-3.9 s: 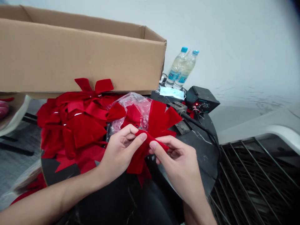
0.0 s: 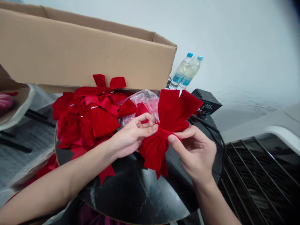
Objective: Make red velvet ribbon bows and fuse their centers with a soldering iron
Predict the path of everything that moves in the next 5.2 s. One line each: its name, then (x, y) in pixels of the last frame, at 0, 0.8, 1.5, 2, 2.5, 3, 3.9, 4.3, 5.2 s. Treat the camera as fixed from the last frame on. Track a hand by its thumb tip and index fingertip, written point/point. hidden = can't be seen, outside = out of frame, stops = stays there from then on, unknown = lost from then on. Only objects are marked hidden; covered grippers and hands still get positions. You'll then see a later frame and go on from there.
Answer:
red velvet bow: (163, 133) (167, 133) (159, 143) (154, 129) (156, 128) (160, 137) (155, 145) (157, 144) (159, 137)
left hand: (161, 127)/(151, 125) (164, 139)/(158, 127) (163, 132)/(162, 142) (159, 129)/(152, 129) (157, 126)/(155, 127) (164, 137)/(158, 130) (162, 150)/(160, 127) (168, 150)/(162, 127) (163, 139)/(160, 132)
right hand: (168, 136)/(174, 139) (170, 134)/(175, 136) (177, 161)/(170, 165) (176, 180)/(163, 181) (185, 208)/(169, 205) (181, 151)/(167, 145) (162, 145)/(159, 146) (162, 144)/(155, 144) (176, 145)/(168, 142)

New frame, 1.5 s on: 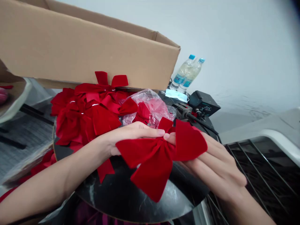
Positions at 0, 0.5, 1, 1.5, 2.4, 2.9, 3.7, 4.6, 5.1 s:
red velvet bow: (162, 142) (157, 129) (158, 127) (162, 136) (156, 144) (159, 143) (161, 136) (156, 126) (158, 123)
left hand: (166, 132)/(164, 142) (162, 129)/(155, 128) (160, 126)/(157, 127) (166, 137)/(160, 130) (164, 150)/(162, 127) (169, 149)/(164, 127) (165, 139)/(162, 132) (160, 125)/(154, 118) (164, 122)/(155, 117)
right hand: (179, 160)/(173, 164) (177, 179)/(164, 179) (186, 206)/(170, 203) (183, 150)/(169, 144) (163, 144)/(160, 145) (164, 144)/(157, 143) (177, 145)/(170, 142) (162, 139)/(157, 129) (161, 133)/(161, 137)

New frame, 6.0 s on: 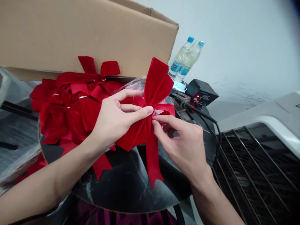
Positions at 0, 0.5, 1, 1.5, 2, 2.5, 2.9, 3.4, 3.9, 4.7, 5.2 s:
red velvet bow: (151, 112) (150, 111) (150, 114) (153, 119) (155, 122) (153, 123) (151, 124) (149, 125) stops
black soldering iron: (192, 108) (192, 108) (192, 108) (192, 108) (197, 108) (229, 116) (215, 133) (191, 132) (187, 131) (183, 130) (182, 134)
left hand: (155, 111)/(146, 94) (153, 106)/(142, 93) (153, 114)/(148, 109) (154, 120)/(155, 117) (158, 122)/(156, 120) (156, 123)/(155, 121) (154, 125)/(153, 123) (150, 127)/(153, 123) stops
right hand: (155, 123)/(151, 120) (152, 130)/(150, 132) (184, 147)/(183, 148) (182, 129)/(181, 135) (187, 108)/(191, 103) (225, 114)/(227, 114) (212, 128)/(210, 128) (179, 131)/(182, 129) (175, 129)/(177, 127) (173, 128)/(175, 128) (173, 133)/(176, 131)

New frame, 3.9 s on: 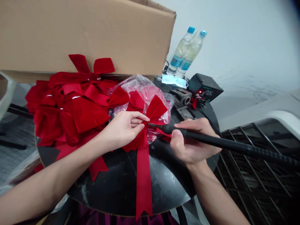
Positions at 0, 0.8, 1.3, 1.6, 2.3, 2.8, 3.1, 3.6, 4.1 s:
black soldering iron: (180, 132) (176, 131) (175, 136) (174, 136) (171, 136) (172, 136) (232, 122) (212, 104) (194, 102)
right hand: (171, 129)/(174, 127) (169, 128)/(172, 127) (170, 133)/(172, 131) (167, 134)/(170, 132) (164, 133)/(166, 130) (166, 133)/(168, 131) (237, 118)/(237, 119) (210, 101)/(212, 104) (188, 103)/(192, 100)

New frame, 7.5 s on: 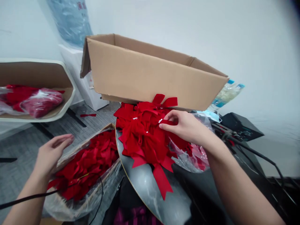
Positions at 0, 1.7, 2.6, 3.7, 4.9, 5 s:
red velvet bow: (159, 123) hidden (170, 152) (185, 167) stops
small red velvet strip: hidden hidden hidden (220, 149) (218, 154) (218, 155)
left hand: (78, 134)/(77, 134) (198, 149)/(197, 144) (196, 170)/(189, 171) (218, 161)/(213, 151) (216, 157)/(215, 148) (216, 158)/(216, 150)

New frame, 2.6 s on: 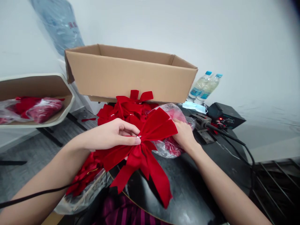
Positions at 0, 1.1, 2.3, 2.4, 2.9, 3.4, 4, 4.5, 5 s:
red velvet bow: (139, 139) (157, 153) (157, 153) (157, 153) (157, 153) (157, 153) (157, 153) (158, 156) (172, 159)
small red velvet strip: hidden (171, 129) (170, 134) (170, 135) (168, 136) (166, 136) (169, 147) (200, 162) (204, 171)
left hand: (142, 144)/(140, 146) (166, 138)/(166, 131) (167, 135)/(168, 128) (167, 136)/(169, 130) (168, 139)/(169, 132) (164, 136)/(170, 136) (165, 147)/(171, 148) (156, 156)/(159, 154) (179, 165)/(180, 159)
right hand: (170, 126)/(168, 128) (173, 133)/(176, 131) (171, 136)/(169, 133) (170, 138)/(168, 133) (169, 138)/(167, 138) (168, 139)/(165, 139) (174, 150)/(170, 150) (206, 167)/(204, 168) (204, 172)/(200, 173)

